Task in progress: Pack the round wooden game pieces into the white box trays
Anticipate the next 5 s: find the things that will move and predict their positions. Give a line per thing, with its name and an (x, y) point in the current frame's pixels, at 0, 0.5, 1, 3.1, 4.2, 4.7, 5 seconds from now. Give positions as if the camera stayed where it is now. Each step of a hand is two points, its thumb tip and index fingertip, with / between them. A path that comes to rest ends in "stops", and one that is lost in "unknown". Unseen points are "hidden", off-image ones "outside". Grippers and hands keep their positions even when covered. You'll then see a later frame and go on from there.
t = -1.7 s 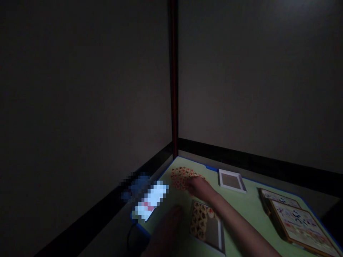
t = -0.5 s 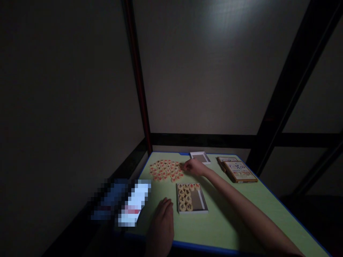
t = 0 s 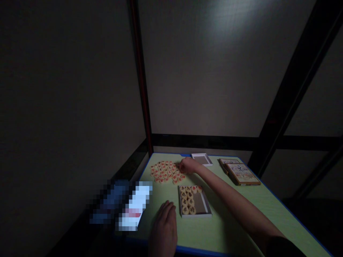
round wooden piece with red character: hidden hidden hidden (207, 177) (207, 177) (203, 181) (202, 182)

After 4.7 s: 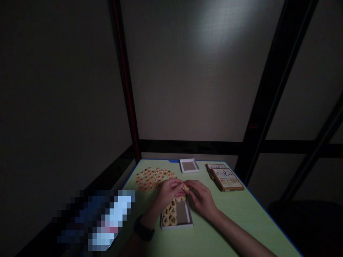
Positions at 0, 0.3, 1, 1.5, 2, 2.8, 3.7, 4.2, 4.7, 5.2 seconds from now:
round wooden piece with red character: (186, 188) (185, 189) (182, 203) (181, 204) (179, 203) stops
left hand: (185, 185)/(184, 184) (185, 184)/(183, 183) (169, 175)/(171, 177) (170, 176)/(171, 178) (170, 174)/(170, 177) (150, 176)/(153, 181) (134, 184)/(140, 178) (152, 172)/(151, 170) (147, 172)/(151, 171) (150, 170)/(155, 170)
right hand: (187, 190)/(183, 185) (186, 192)/(183, 188) (185, 207)/(177, 201) (185, 206)/(176, 200) (183, 206)/(175, 199) (186, 206)/(176, 203) (190, 187)/(187, 185) stops

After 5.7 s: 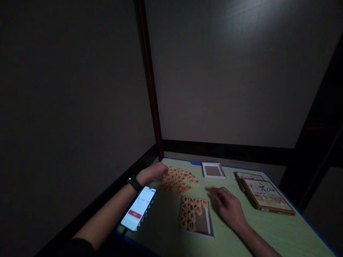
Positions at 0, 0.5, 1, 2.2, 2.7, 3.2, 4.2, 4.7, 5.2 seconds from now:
round wooden piece with red character: hidden hidden hidden hidden hidden (217, 189) (206, 201) (208, 201) (207, 207)
left hand: (160, 177)/(166, 178) (162, 187)/(166, 183) (164, 184)/(168, 181) (171, 172)/(173, 172) (208, 182)/(214, 184) (194, 173)/(198, 173) (204, 207)/(208, 192) (203, 197)/(204, 184) (194, 174)/(193, 172)
right hand: (214, 194)/(210, 193) (213, 195)/(209, 194) (213, 195)/(208, 194) (212, 194)/(208, 194) (213, 182)/(209, 180) (213, 191)/(213, 184) (201, 207)/(202, 198) (204, 205)/(200, 199) (208, 216)/(199, 210)

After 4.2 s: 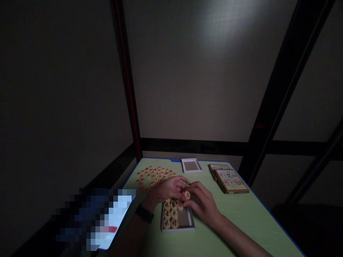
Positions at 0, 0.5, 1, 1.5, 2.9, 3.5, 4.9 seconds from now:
round wooden piece with red character: (186, 195) (188, 195) (187, 200) (186, 205) stops
left hand: (186, 202)/(188, 186) (185, 192)/(185, 179) (176, 171)/(174, 169) (173, 169)/(171, 168) (154, 176)/(157, 177) (154, 174)/(157, 175) (185, 198)/(187, 189)
right hand: (183, 202)/(184, 193) (186, 200)/(182, 194) (189, 209)/(181, 205) (191, 210)/(183, 205) (176, 173)/(174, 175) (176, 173)/(174, 175) (184, 199)/(179, 195)

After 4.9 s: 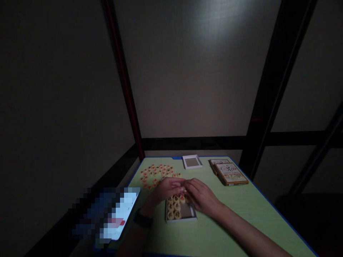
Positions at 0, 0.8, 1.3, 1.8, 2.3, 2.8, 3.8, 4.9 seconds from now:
round wooden piece with red character: (183, 189) (183, 207) stops
left hand: (186, 191)/(188, 183) (173, 173)/(171, 173) (172, 173)/(171, 174) (168, 170)/(168, 171) (150, 192)/(155, 188) (147, 188)/(153, 186) (177, 179)/(180, 177) (187, 186)/(184, 181)
right hand: (186, 193)/(180, 189) (188, 210)/(183, 207) (188, 210)/(184, 213) (192, 209)/(188, 211) (181, 180)/(176, 183) (168, 180)/(166, 179) (195, 209)/(189, 203) (190, 191)/(187, 191)

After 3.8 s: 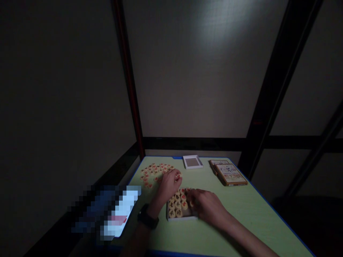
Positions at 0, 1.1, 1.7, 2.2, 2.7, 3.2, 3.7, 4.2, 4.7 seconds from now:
round wooden piece with red character: hidden (188, 188) (190, 196) (191, 204) stops
round wooden piece with red character: hidden hidden hidden hidden hidden (173, 170) (185, 179) (186, 177) (183, 181)
left hand: (179, 178)/(181, 176) (189, 185)/(186, 180) (179, 172)/(178, 172) (152, 176)/(154, 176) (140, 184)/(146, 181) (154, 179)/(158, 178) (164, 174)/(168, 172) (185, 182)/(182, 175) (183, 187)/(186, 177)
right hand: (196, 207)/(190, 202) (191, 190)/(188, 190) (193, 203)/(189, 204) (187, 180)/(183, 182) (171, 173)/(170, 173) (176, 171)/(172, 171) (186, 180)/(180, 177) (186, 178)/(184, 176) (183, 184)/(180, 182)

